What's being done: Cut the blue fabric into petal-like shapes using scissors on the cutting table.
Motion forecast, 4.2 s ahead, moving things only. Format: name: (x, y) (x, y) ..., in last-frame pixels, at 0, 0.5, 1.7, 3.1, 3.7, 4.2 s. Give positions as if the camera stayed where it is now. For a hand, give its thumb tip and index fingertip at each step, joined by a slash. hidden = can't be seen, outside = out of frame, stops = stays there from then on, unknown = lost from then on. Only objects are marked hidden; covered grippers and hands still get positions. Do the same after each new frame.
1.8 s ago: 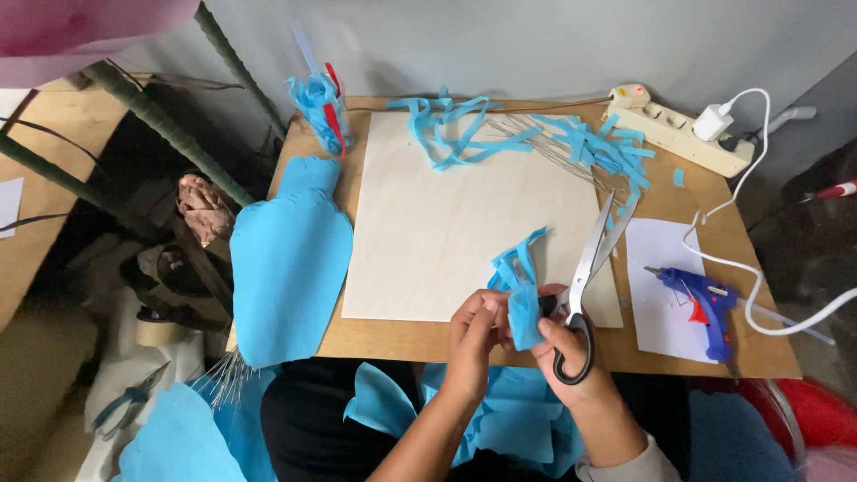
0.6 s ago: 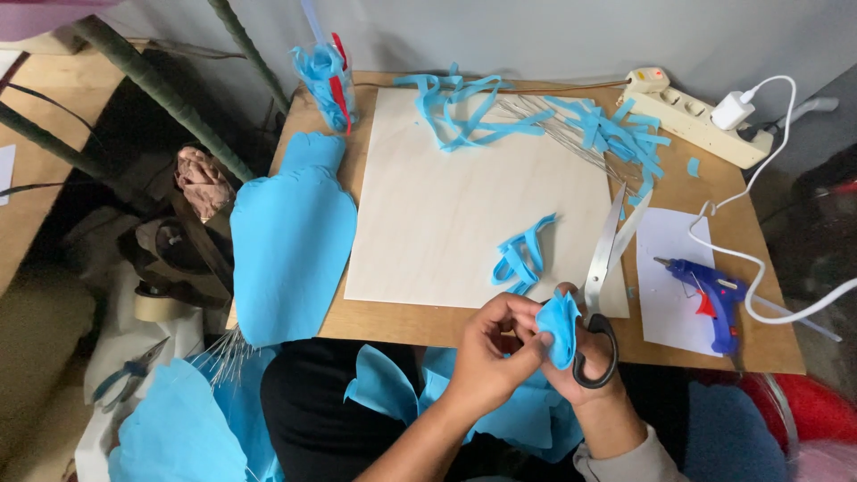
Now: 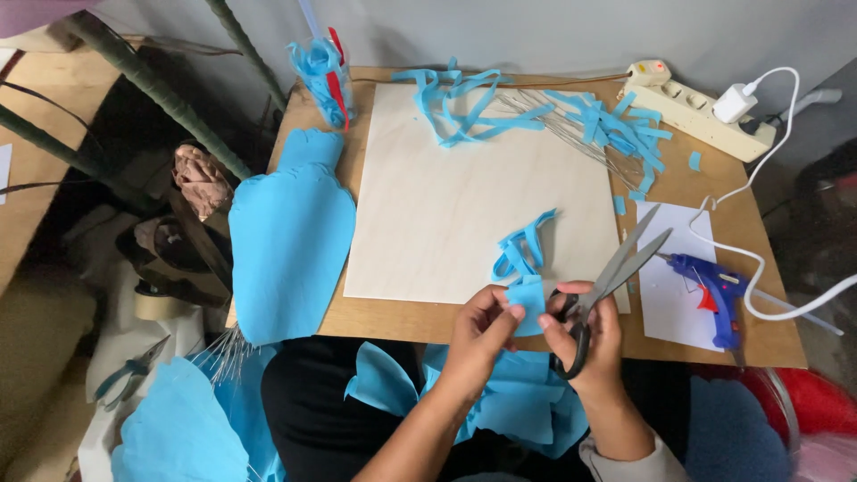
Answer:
left hand: (520, 307)/(512, 317) (524, 302)/(518, 280) (547, 331)/(549, 333) stops
right hand: (544, 317)/(561, 290) (531, 316)/(553, 285) (549, 312)/(579, 286) stops

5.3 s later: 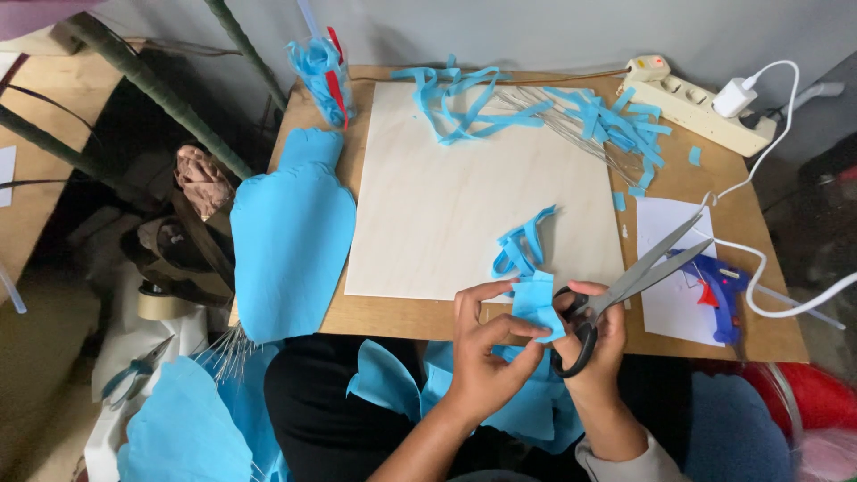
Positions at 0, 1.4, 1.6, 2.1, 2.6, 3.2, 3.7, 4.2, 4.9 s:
black-handled scissors: (603, 303) (595, 302) (596, 303) (598, 304) (596, 305) (596, 303) (596, 302) (593, 301) (554, 345)
small folded blue fabric piece: (536, 305) (532, 306) (533, 307) (535, 307) (533, 307) (533, 307) (533, 306) (526, 301) (468, 335)
left hand: (541, 335)/(543, 337) (541, 334)/(540, 334) (540, 336)/(542, 335) (539, 337)/(543, 335) (542, 336)/(543, 335) (543, 337)/(543, 337) (542, 336)/(542, 335) (540, 330)/(501, 281) (478, 327)/(472, 348)
right hand: (547, 315)/(572, 288) (542, 316)/(566, 289) (544, 315)/(566, 289) (543, 317)/(567, 290) (545, 316)/(566, 290) (543, 315)/(566, 290) (543, 315)/(565, 291) (543, 316)/(560, 292) (512, 373)/(524, 343)

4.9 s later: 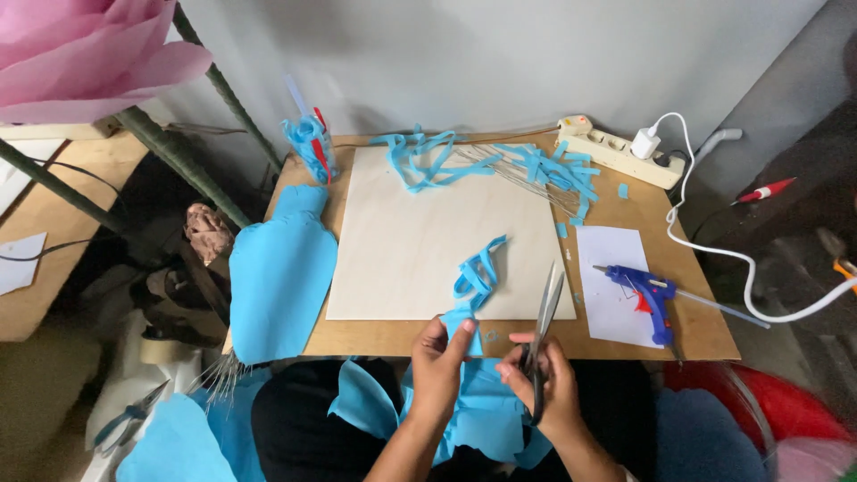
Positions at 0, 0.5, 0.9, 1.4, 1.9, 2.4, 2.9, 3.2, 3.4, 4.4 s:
black-handled scissors: (538, 340) (550, 383) (550, 389) (577, 321) (585, 294) (574, 298) (560, 296) stops
small folded blue fabric piece: (461, 329) (401, 353) (400, 367) hidden hidden hidden hidden hidden hidden hidden
long jagged-edged blue fabric sheet: (364, 399) (364, 399) (364, 399) (364, 399) (364, 399) (415, 394) (447, 316) (482, 283) (504, 267) (486, 227)
left hand: (469, 322)/(464, 341) (409, 356)/(394, 387) (406, 378)/(393, 363) (418, 369)/(404, 346) (490, 421)/(479, 367) (470, 398)/(475, 395) (430, 306)/(430, 305) (493, 333)/(489, 294) (483, 378)/(477, 377) (335, 323)/(330, 335)
right hand: (502, 367)/(512, 340) (519, 409)/(524, 384) (517, 416)/(522, 390) (555, 362)/(581, 320) (569, 315)/(599, 299) (564, 327)/(597, 311) (531, 348)/(531, 285) (519, 273)/(529, 266) (536, 216)/(545, 218) (612, 178)/(620, 159)

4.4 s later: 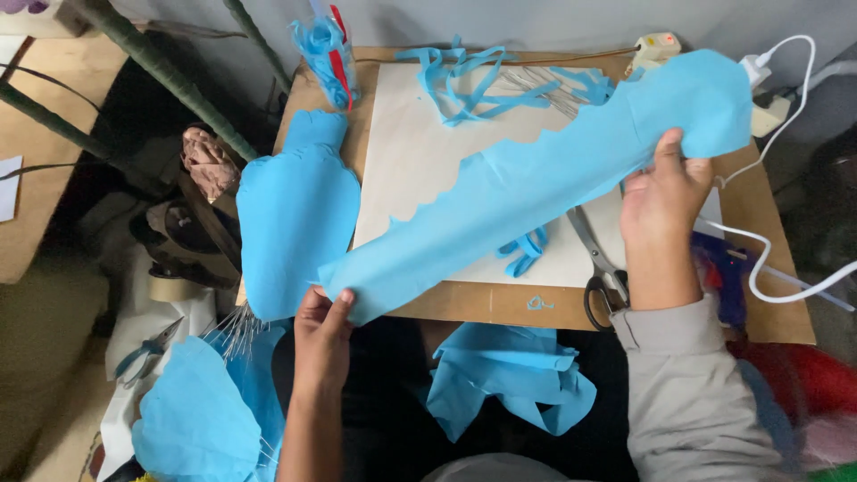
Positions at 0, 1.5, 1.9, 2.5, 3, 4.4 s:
long jagged-edged blue fabric sheet: (529, 187) (494, 272) (512, 248) (512, 247) (485, 258) (540, 262)
left hand: (345, 292)/(340, 304) (432, 284)/(446, 311) (415, 274)/(431, 265) (416, 269)/(362, 223) (391, 256)/(355, 199) (475, 278)/(458, 298)
right hand: (675, 127)/(685, 104) (601, 244)/(577, 220) (647, 240)/(647, 233) (638, 270)/(638, 239) (575, 272)/(587, 207) (559, 281)/(619, 221)

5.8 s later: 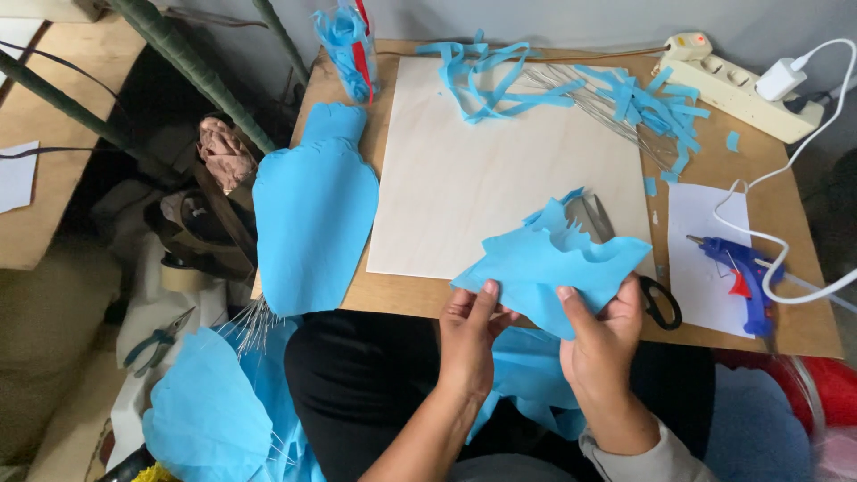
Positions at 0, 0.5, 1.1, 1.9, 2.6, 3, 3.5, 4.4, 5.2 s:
long jagged-edged blue fabric sheet: (549, 274) (558, 273) (539, 273) (522, 344) (542, 306) (538, 297) (540, 307) (542, 332) (536, 352)
left hand: (493, 281)/(494, 303) (506, 284)/(529, 277) (472, 257)/(454, 238) (503, 333)/(529, 322) (488, 299)/(495, 280) (485, 296)/(489, 279) (488, 293)/(490, 277) (500, 317)/(489, 306) (533, 335)/(533, 313)
right hand: (566, 289)/(599, 253) (566, 293)/(603, 254) (548, 310)/(572, 277) (522, 336)/(503, 278) (541, 281)/(547, 248) (558, 263)/(576, 205) (564, 256)/(578, 209) (576, 265)/(600, 221) (525, 311)/(524, 301)

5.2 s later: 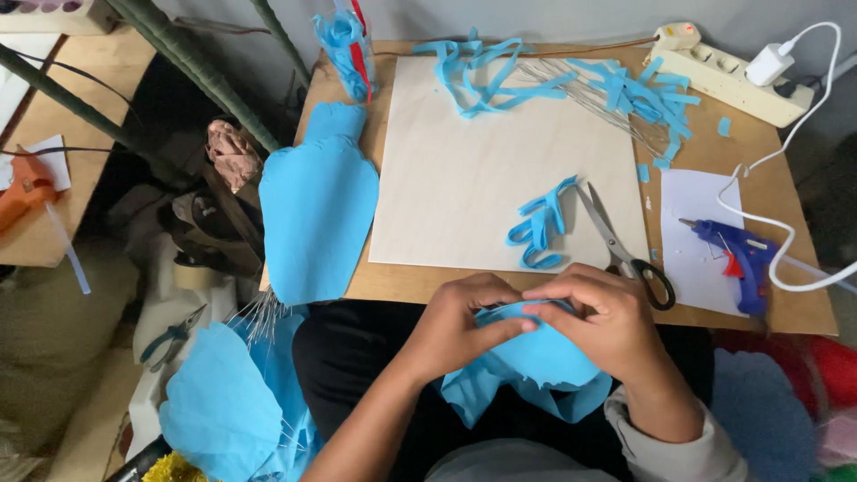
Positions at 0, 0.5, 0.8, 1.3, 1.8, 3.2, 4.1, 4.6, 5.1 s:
black-handled scissors: (619, 252) (619, 252) (619, 252) (619, 252) (614, 255) (540, 334) (555, 348) (566, 355) (569, 358)
long jagged-edged blue fabric sheet: (536, 344) (537, 315) (538, 311) (538, 304) (495, 294) (501, 281) (512, 307) (521, 324) (502, 319)
left hand: (533, 328)/(532, 306) (524, 293)/(523, 279) (519, 291)/(514, 282) (511, 284)/(510, 290) (476, 255)/(472, 272) (468, 265)/(465, 286) (481, 289)/(480, 307) (487, 299)/(482, 325) (467, 291)/(464, 308)
right hand: (524, 305)/(523, 294) (560, 297)/(569, 287) (560, 299)/(571, 285) (564, 300)/(581, 289) (624, 286)/(632, 258) (534, 370)/(519, 337) (545, 391)/(526, 362) (552, 400)/(539, 371) (565, 410)/(545, 364)

